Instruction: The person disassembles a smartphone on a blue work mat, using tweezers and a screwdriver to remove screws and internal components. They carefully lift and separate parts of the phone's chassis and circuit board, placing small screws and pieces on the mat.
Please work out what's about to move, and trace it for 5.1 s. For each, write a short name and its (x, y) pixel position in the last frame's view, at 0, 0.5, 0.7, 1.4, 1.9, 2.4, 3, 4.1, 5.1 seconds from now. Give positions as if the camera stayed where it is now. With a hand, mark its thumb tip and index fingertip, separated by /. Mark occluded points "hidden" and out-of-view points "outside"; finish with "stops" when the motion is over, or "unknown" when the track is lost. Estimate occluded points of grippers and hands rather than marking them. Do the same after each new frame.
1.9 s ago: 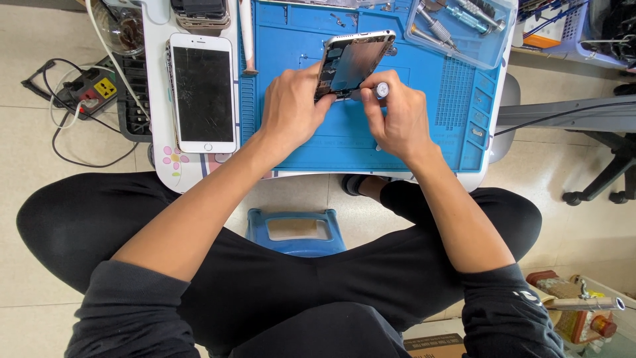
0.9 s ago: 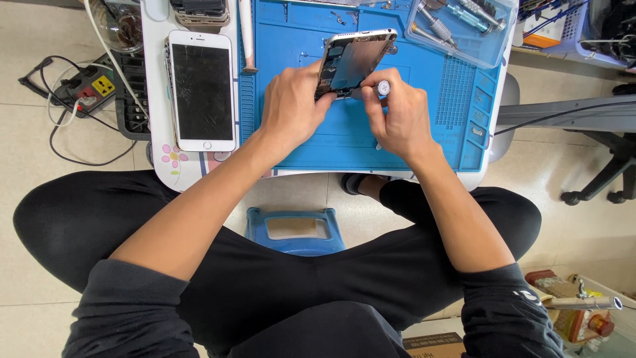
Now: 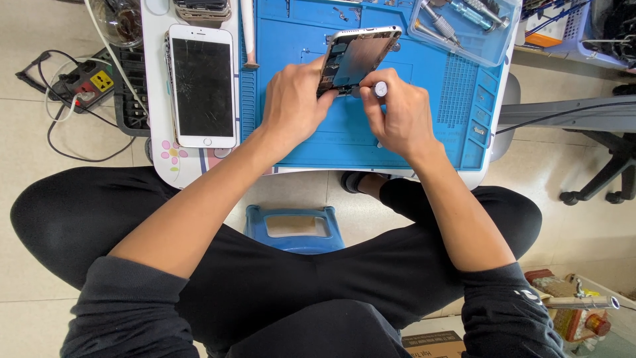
silver precision screwdriver: (371, 91) (372, 89) (372, 89) (371, 91) (369, 91) (369, 91) (376, 88) (388, 84) (381, 93)
left hand: (335, 92)/(338, 67) (334, 92)/(338, 67) (334, 92)/(337, 67) (333, 91)/(340, 63) (334, 91)/(339, 64) (335, 92)/(338, 65) (334, 91)/(335, 63) (344, 92)/(322, 45) (343, 92)/(319, 41)
right hand: (367, 88)/(367, 88) (368, 87)/(368, 87) (368, 87)/(368, 87) (367, 89)/(368, 88) (366, 88)/(367, 87) (366, 89)/(366, 88) (371, 86)/(370, 85) (399, 75)/(389, 78) (380, 90)/(375, 88)

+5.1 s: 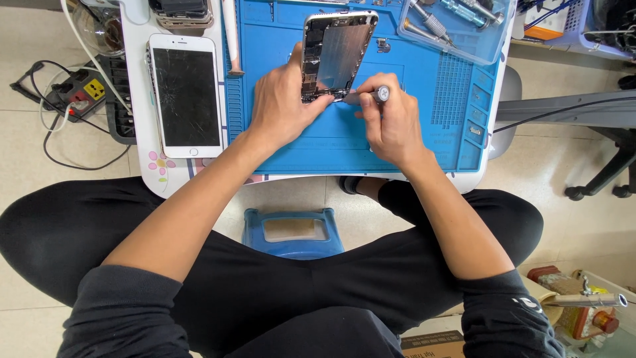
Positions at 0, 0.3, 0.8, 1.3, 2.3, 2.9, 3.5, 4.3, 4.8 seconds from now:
left hand: (332, 95)/(305, 44) (332, 96)/(308, 44) (334, 95)/(313, 46) (332, 95)/(313, 51) (335, 95)/(314, 50) (331, 94)/(316, 57) (332, 94)/(314, 46) (331, 94)/(314, 48) (332, 94)/(315, 51)
right hand: (366, 93)/(362, 92) (363, 97)/(359, 95) (358, 99)/(352, 97) (354, 101)/(350, 99) (377, 92)/(372, 86) (366, 99)/(361, 94) (363, 105)/(358, 98) (363, 104)/(359, 98) (367, 102)/(362, 96)

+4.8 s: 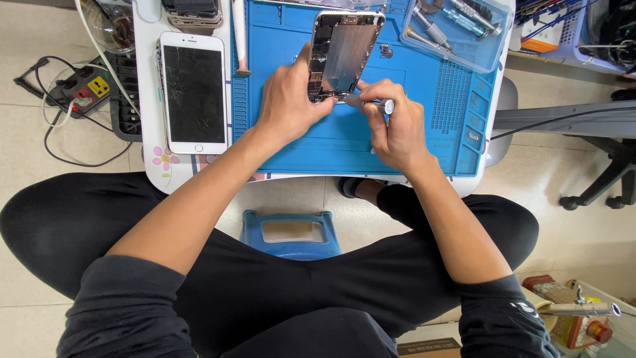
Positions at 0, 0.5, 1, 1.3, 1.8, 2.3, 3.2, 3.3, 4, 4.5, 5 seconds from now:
silver precision screwdriver: (368, 102) (369, 99) (365, 98) (364, 98) (363, 97) (355, 93) (342, 82) hidden hidden hidden hidden
left hand: (336, 97)/(320, 55) (337, 98)/(317, 48) (337, 100)/(320, 48) (336, 99)/(322, 49) (337, 99)/(319, 45) (333, 99)/(318, 46) (333, 100)/(325, 44) (333, 99)/(326, 44) (333, 101)/(327, 64) (334, 100)/(327, 62) (334, 102)/(327, 70)
right hand: (371, 104)/(366, 99) (372, 96)/(369, 94) (367, 95)/(362, 93) (366, 94)/(362, 94) (364, 94)/(361, 94) (346, 89)/(354, 93) (346, 69)/(352, 74) (353, 73)/(351, 73) (349, 75)/(348, 80) (352, 75)/(349, 78) (351, 80)/(347, 83)

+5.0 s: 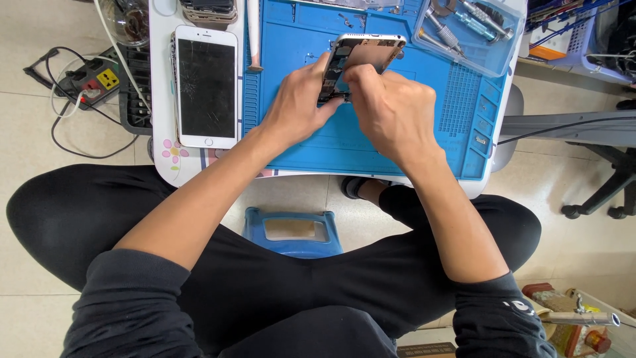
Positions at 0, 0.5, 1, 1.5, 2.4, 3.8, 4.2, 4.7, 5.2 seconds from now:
opened smartphone chassis: (358, 64) (358, 64) (357, 64) (358, 66) (325, 39) (322, 51) (322, 158) (326, 159) (314, 82)
silver precision screwdriver: hidden (366, 93) (365, 82) (366, 82) (402, 114) (412, 120) (402, 129) (397, 131) (404, 118)
left hand: (343, 100)/(338, 68) (343, 99)/(344, 56) (344, 99)/(345, 57) (343, 99)/(343, 61) (357, 102)/(342, 82) (362, 117)/(350, 88) (369, 130)/(359, 135) (365, 131)/(357, 133) (373, 134)/(362, 118)
right hand: (361, 78)/(357, 81) (364, 79)/(367, 81) (368, 80)/(370, 73) (360, 76)/(368, 72) (370, 109)/(364, 110) (375, 116)/(377, 125) (375, 123)/(369, 128) (374, 122)/(367, 131) (379, 107)/(375, 125)

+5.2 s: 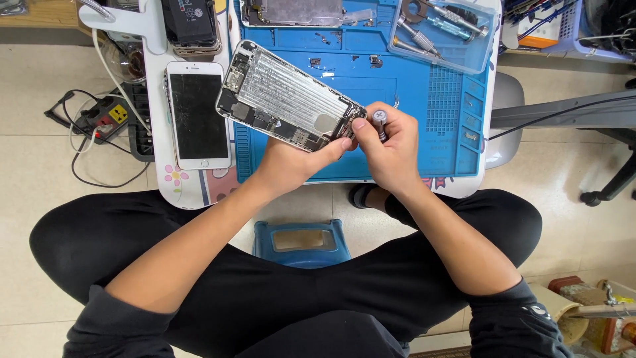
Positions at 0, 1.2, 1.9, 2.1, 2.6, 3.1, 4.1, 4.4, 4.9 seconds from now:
opened smartphone chassis: (291, 99) (326, 104) (318, 122) (320, 120) (320, 130) (319, 142) (340, 138) (333, 138) (338, 142)
silver precision screwdriver: (380, 124) (401, 94) (450, 79) (464, 64) (471, 15) (445, 31) (438, 40) stops
curved metal tweezers: (396, 103) (396, 103) (396, 103) (396, 103) (396, 103) (396, 103) (396, 103) (391, 128) (400, 63)
left hand: (352, 142)/(341, 128) (343, 138)/(331, 102) (337, 154)/(337, 130) (340, 151)/(340, 127) (341, 152)/(338, 132) (327, 135)/(329, 129) (323, 135)/(314, 92) (316, 130)/(317, 90) (319, 128)/(322, 96)
right hand: (354, 116)/(353, 134) (372, 89)/(377, 102) (450, 41)/(426, 62) (492, 26)/(458, 50) (479, 20)/(479, 6) (455, 37)/(453, 26) (405, 97)/(416, 108) (391, 120)/(397, 125) (394, 75)/(398, 58)

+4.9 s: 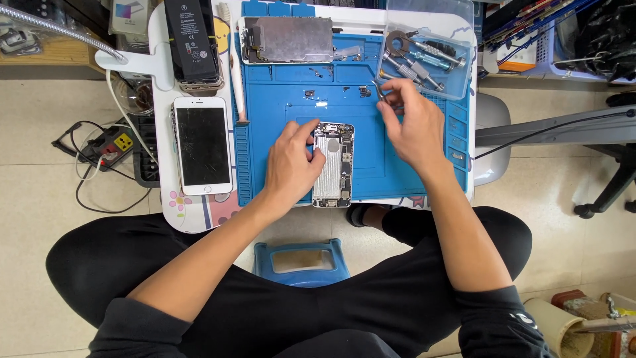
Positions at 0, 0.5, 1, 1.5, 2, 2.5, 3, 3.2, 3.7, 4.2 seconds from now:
curved metal tweezers: (384, 97) (370, 91) (366, 90) (369, 104) (363, 125) (361, 126) stops
tiny black phone part: (346, 88) (346, 88) (344, 89) (349, 103) hidden hidden hidden hidden hidden hidden
left hand: (315, 153)/(317, 124) (312, 149)/(316, 120) (326, 156)/(327, 130) (327, 156)/(329, 132) stops
right hand: (382, 104)/(384, 89) (370, 92)/(371, 89) (367, 90)/(367, 90) (372, 104)/(370, 104) (363, 126)/(359, 125) stops

